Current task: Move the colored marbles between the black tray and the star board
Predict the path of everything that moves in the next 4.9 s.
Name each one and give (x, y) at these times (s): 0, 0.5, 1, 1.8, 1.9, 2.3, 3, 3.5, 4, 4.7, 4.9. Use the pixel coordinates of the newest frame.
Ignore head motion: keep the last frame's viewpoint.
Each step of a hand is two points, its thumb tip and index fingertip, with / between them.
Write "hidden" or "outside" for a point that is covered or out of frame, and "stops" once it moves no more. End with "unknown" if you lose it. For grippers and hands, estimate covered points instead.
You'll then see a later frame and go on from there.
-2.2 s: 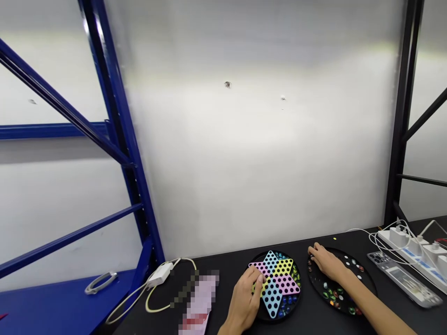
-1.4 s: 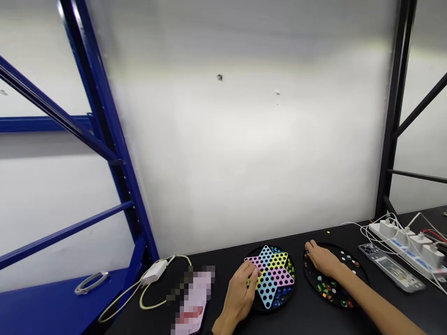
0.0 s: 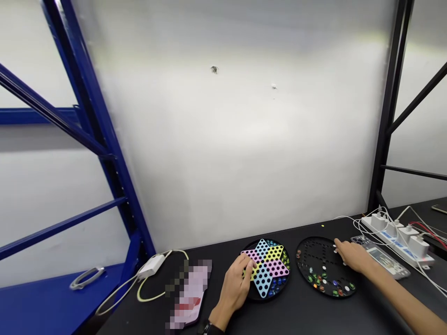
handful of white-streaked glass marbles: (326, 237) (332, 239) hidden hidden hidden hidden hidden hidden hidden hidden (256, 294)
left hand: (252, 259)/(255, 270) (252, 259)/(255, 271) (251, 260)/(255, 271) (234, 257)/(242, 263) (236, 257)/(244, 264) (237, 257)/(244, 264) (236, 257)/(243, 264) (231, 258)/(239, 265) (232, 257)/(240, 264) (251, 285)/(248, 287) (252, 291)/(250, 290)
right hand: (338, 248)/(336, 247) (327, 225)/(323, 238) (305, 264)/(311, 268) (242, 290)/(236, 276) (239, 296)/(234, 273) (232, 314)/(234, 278) (229, 311)/(221, 275) (230, 319)/(232, 282) (227, 316)/(227, 278) (255, 305)/(250, 292) (257, 301)/(253, 291)

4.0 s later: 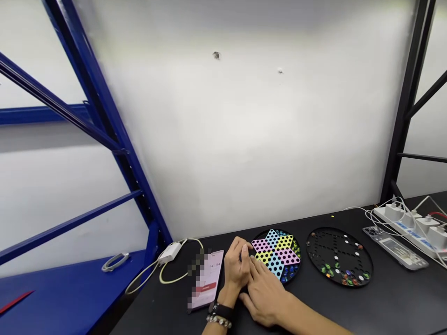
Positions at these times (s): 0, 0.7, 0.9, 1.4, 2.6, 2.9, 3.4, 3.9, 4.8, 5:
left hand: (244, 245)/(252, 252) (262, 271)/(259, 273) (264, 276)/(262, 276) (257, 269)/(263, 266) (259, 258)/(262, 260) stops
right hand: (242, 298)/(240, 264) (267, 289)/(262, 277) (269, 286)/(264, 276) (271, 283)/(268, 282) (323, 261)/(323, 259) (351, 267)/(346, 268) (355, 257)/(347, 253) (341, 279)/(337, 282) (345, 244)/(345, 247) (359, 235)/(355, 242)

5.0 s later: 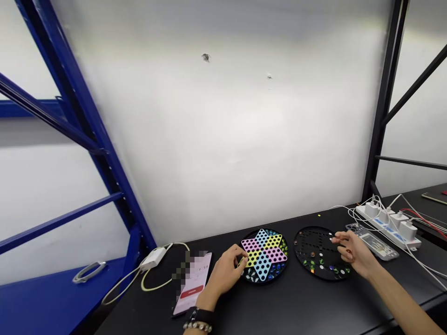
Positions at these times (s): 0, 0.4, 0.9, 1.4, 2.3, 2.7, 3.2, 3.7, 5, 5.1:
handful of red glass marbles: (344, 250) (343, 244) (342, 237) (340, 231) (309, 229) (295, 228) hidden hidden (238, 254) (238, 254)
left hand: (246, 258)/(248, 260) (246, 258)/(248, 261) (246, 258)/(248, 261) (246, 257)/(248, 260) (243, 259)/(247, 262) (231, 246)/(235, 251) (221, 251)/(228, 255) (227, 251)/(234, 253) (231, 252)/(239, 249) (231, 251)/(239, 249)
right hand: (340, 232)/(337, 239) (306, 245)/(307, 241) (336, 218)/(334, 225) (336, 217)/(332, 224) (293, 238)/(296, 243) (293, 215)/(291, 225) (222, 245)/(226, 254) (231, 263)/(227, 253) (290, 238)/(286, 235) (304, 239)/(304, 244)

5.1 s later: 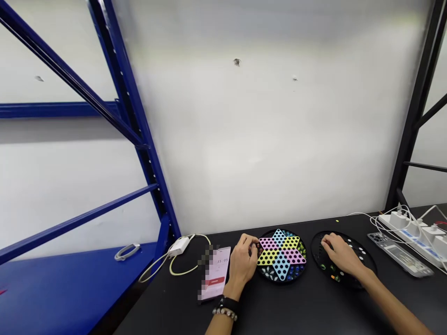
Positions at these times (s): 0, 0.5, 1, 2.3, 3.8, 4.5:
right hand: (324, 241)/(323, 246) (322, 263)/(323, 265) (321, 268)/(323, 273) (344, 274)/(346, 283) (257, 213)/(264, 226) (260, 245)/(260, 234)

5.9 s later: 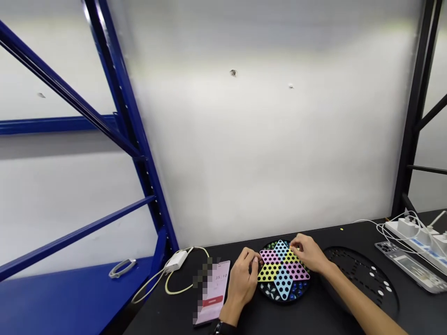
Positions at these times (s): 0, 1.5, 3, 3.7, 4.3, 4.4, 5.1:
round black tray with printed game face: (359, 283) (285, 271) (285, 271) (285, 271) (288, 265) (299, 258) (344, 252)
left hand: (257, 256)/(263, 262) (242, 249)/(252, 256) (268, 269)/(262, 251) (265, 268)/(263, 255) (262, 261)/(260, 244) (260, 259)/(260, 243) (266, 267)/(268, 252)
right hand: (293, 246)/(291, 249) (305, 230)/(310, 246) (292, 262)/(292, 245) (295, 258)/(293, 247) (299, 243)/(300, 241) (313, 231)/(314, 235) (306, 261)/(307, 256)

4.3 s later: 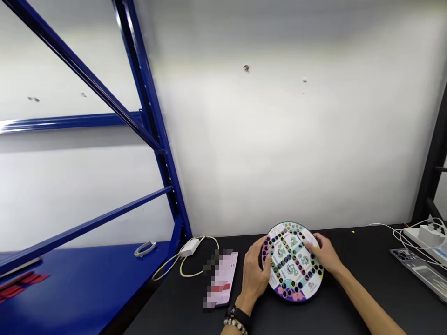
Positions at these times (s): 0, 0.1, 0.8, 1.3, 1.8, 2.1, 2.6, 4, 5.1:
colorful star game board: hidden (286, 272) (289, 266) (289, 265) (290, 265) (290, 266) (297, 263) (295, 267) (294, 267)
round black tray with printed game face: (293, 262) (305, 257) (354, 255) stops
left hand: (268, 255)/(267, 239) (267, 253)/(266, 237) (271, 261)/(274, 247) (271, 260)/(276, 250) (272, 261)/(277, 252) (272, 261)/(277, 253) (271, 260)/(275, 256) (274, 255)/(272, 260) unknown
right hand: (306, 241)/(307, 240) (321, 230)/(322, 235) (312, 260)/(314, 255) (305, 256)/(308, 257) (306, 256)/(308, 259) (308, 256)/(309, 263) (321, 240)/(321, 252) (313, 252)/(313, 254) (336, 246)/(337, 246)

